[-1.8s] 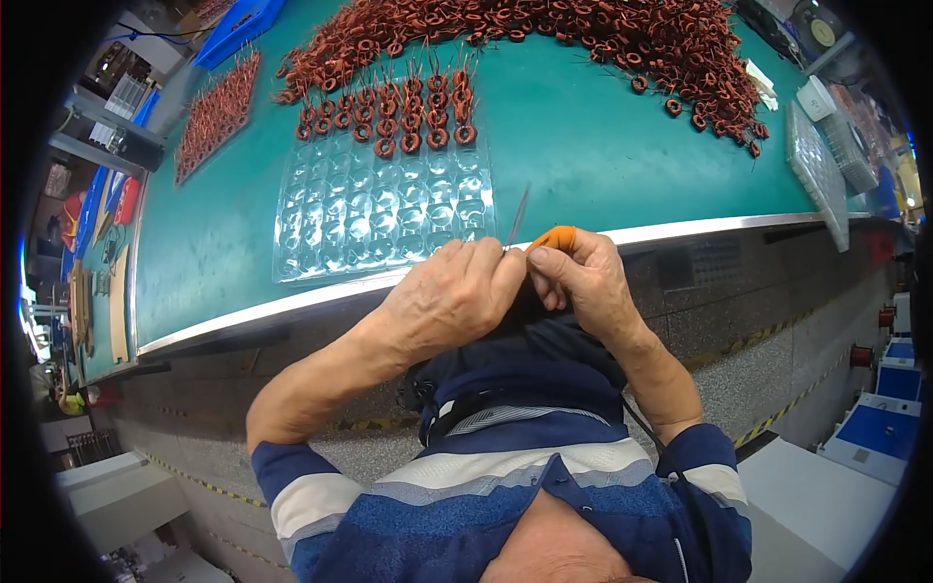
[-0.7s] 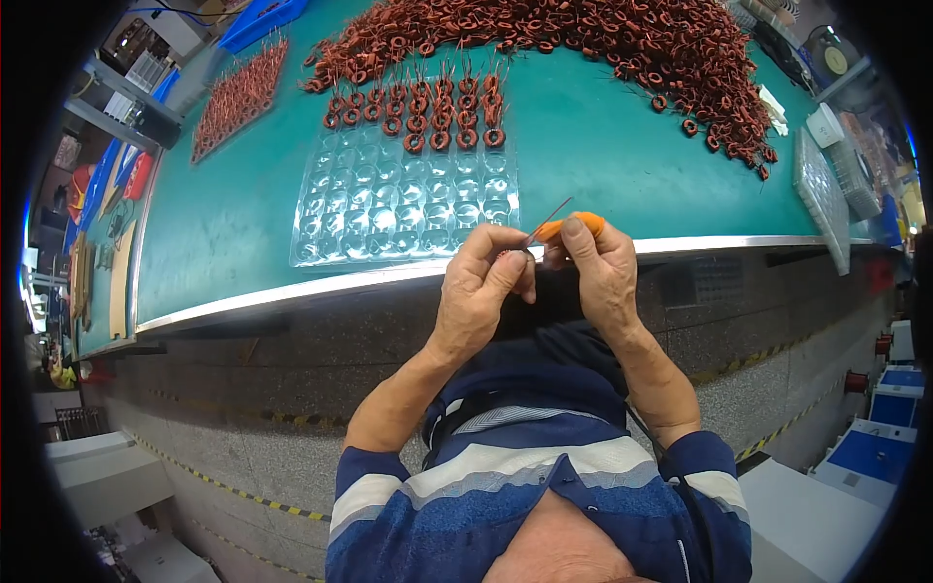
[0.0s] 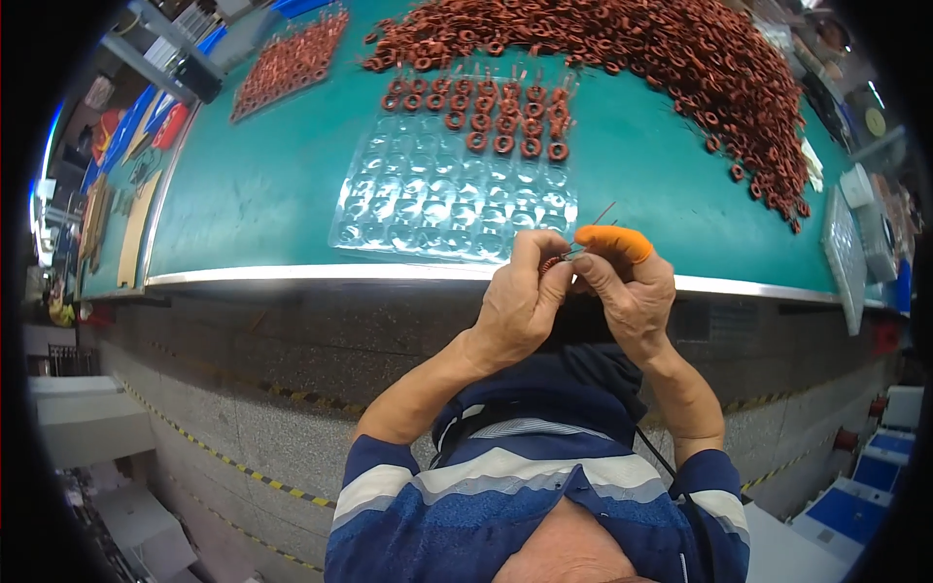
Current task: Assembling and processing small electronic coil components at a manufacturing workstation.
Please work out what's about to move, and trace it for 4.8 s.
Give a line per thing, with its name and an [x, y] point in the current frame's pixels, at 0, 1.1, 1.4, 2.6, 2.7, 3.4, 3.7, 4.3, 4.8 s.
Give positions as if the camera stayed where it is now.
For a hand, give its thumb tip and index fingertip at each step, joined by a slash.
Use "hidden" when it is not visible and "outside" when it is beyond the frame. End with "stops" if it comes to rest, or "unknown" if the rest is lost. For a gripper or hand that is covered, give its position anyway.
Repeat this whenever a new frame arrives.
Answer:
copper wire toroidal coil: [554, 268] [451, 140] stops
left hand: [568, 266]/[556, 243] [456, 221]/[452, 210] [456, 225]/[454, 215] [578, 219]/[581, 217] [572, 219]/[582, 219] [594, 248]/[605, 267] [606, 258]/[612, 249] [540, 203]/[557, 204] [564, 223]/[561, 197]
right hand: [580, 258]/[582, 232] [680, 33]/[685, 10] [703, 27]/[721, 16] [580, 251]/[594, 234] [580, 262]/[593, 242] [594, 286]/[603, 247] [618, 258]/[618, 231] [591, 231]/[599, 225] [627, 200]/[606, 196]

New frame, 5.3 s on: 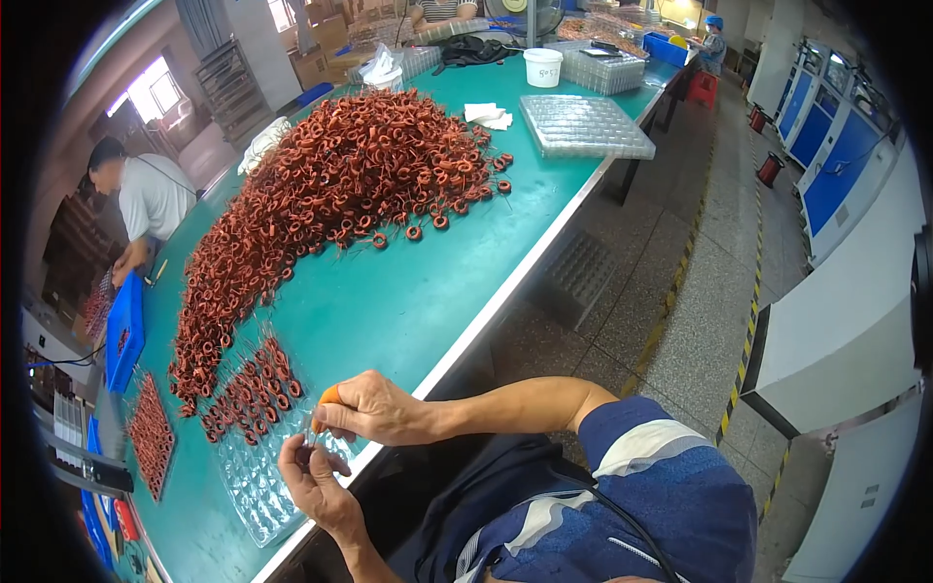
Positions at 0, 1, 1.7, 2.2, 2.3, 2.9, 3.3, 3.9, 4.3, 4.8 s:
copper wire toroidal coil: [306, 455] [303, 463] hidden hidden hidden [321, 474] [319, 473] [309, 475] [302, 488] [287, 493]
left hand: [313, 452]/[300, 436] [301, 466]/[301, 450] [326, 458]/[310, 445] [350, 484]/[335, 473] [349, 480]/[333, 475] [320, 468]/[317, 440] [320, 465]/[324, 451] [307, 470]/[314, 454] [301, 480]/[307, 463] [289, 484]/[292, 468]
right hand: [317, 418]/[321, 428] [307, 437]/[307, 433] [326, 448]/[328, 452] [332, 448]/[344, 456] [335, 450]/[347, 454] [320, 451]/[316, 438] [326, 457]/[318, 435] [316, 453]/[298, 434] [308, 466]/[289, 453] [287, 473]/[275, 456]

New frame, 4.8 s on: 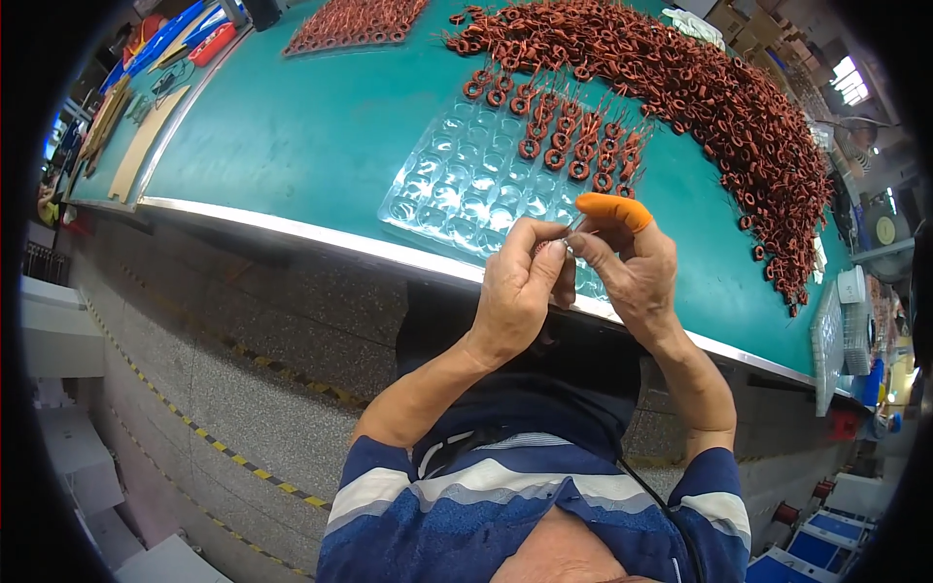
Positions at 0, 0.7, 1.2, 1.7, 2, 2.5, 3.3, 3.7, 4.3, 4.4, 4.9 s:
copper wire toroidal coil: [554, 249] [526, 120] [518, 123] stops
copper wire toroidal coil: hidden hidden [742, 225] [735, 220] [702, 240] [604, 295] [623, 298] [607, 276] [610, 287] stops
left hand: [556, 242]/[566, 233] [517, 207]/[512, 192] [503, 215]/[502, 205] [537, 239]/[542, 221] [634, 280]/[643, 229] [617, 301]/[614, 278] [635, 311]/[640, 286] [622, 298]/[625, 264] [626, 302]/[628, 280] [622, 288]/[620, 287] [620, 290]/[624, 286]
right hand: [577, 237]/[585, 211] [541, 95]/[541, 77] [741, 206]/[750, 197] [721, 215]/[729, 207] [645, 247]/[642, 231] [640, 266]/[637, 241] [680, 280]/[658, 289] [658, 298]/[643, 279] [666, 273]/[638, 281] [664, 274]/[641, 274] [665, 286]/[648, 276]

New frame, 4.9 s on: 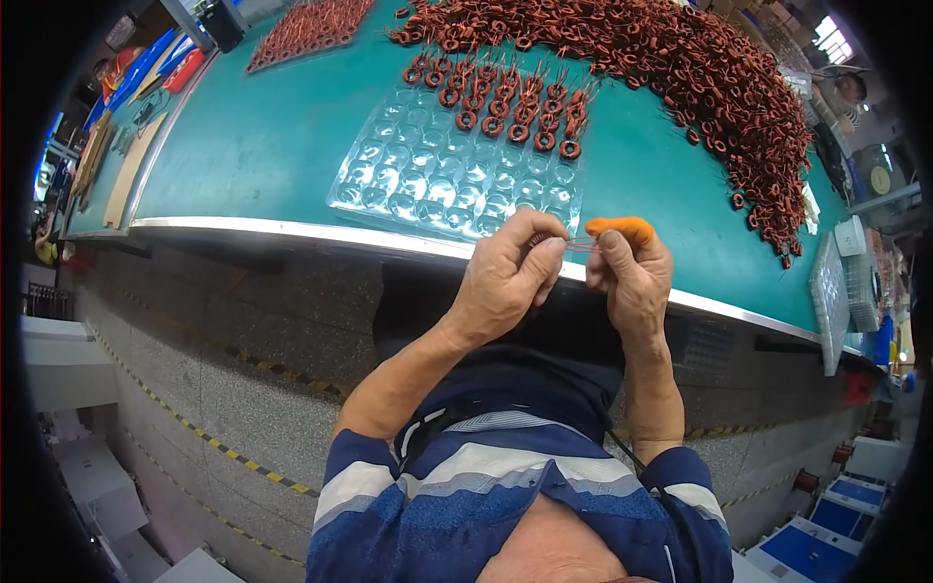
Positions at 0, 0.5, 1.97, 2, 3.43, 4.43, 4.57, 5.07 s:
copper wire toroidal coil: [547, 245] [562, 257] [549, 255] [552, 254] [437, 116] stops
copper wire toroidal coil: hidden hidden hidden hidden hidden [788, 143] [792, 134] [596, 178]
left hand: [555, 240]/[563, 236] [567, 277]/[571, 242] [551, 243]/[566, 246] [553, 247]/[569, 252] [462, 192]/[459, 172] [447, 191]/[449, 181] [444, 192]/[445, 182] [575, 210]/[567, 177]
right hand: [609, 231]/[593, 225] [600, 236]/[581, 254] [609, 218]/[589, 211] [608, 219]/[587, 213] [444, 97]/[445, 85] [780, 135]/[791, 135] [780, 124]/[790, 125] [587, 194]/[600, 154]

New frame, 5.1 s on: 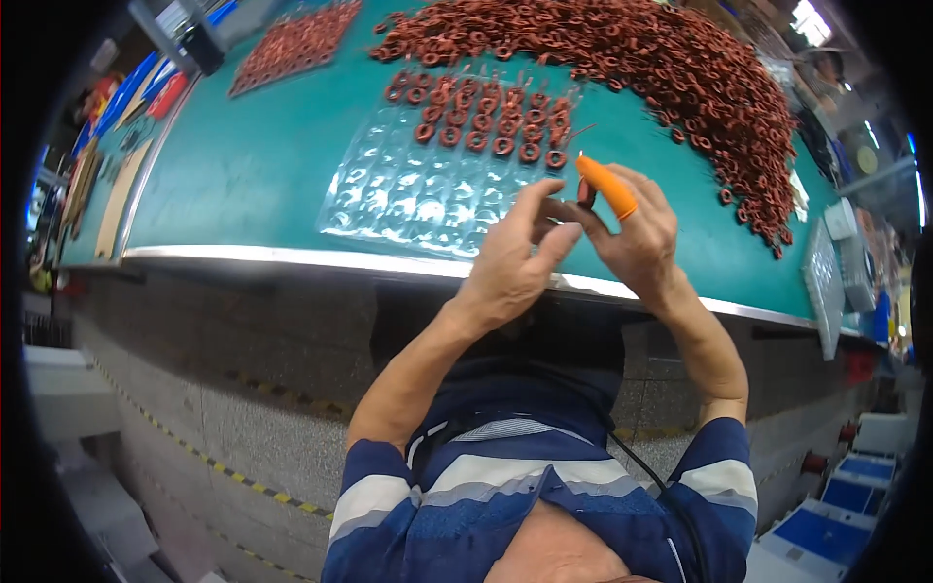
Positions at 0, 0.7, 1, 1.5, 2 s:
copper wire toroidal coil: [586, 192] [536, 241] [528, 237] [528, 246] [526, 237]
left hand: [566, 226]/[556, 192] [550, 249]/[558, 222] [545, 246]/[542, 215] [549, 243]/[548, 236] [547, 251]/[545, 213]
right hand: [577, 208]/[589, 167] [573, 207]/[570, 194] [585, 238]/[593, 224] [607, 221]/[591, 224] [569, 255]/[563, 230]

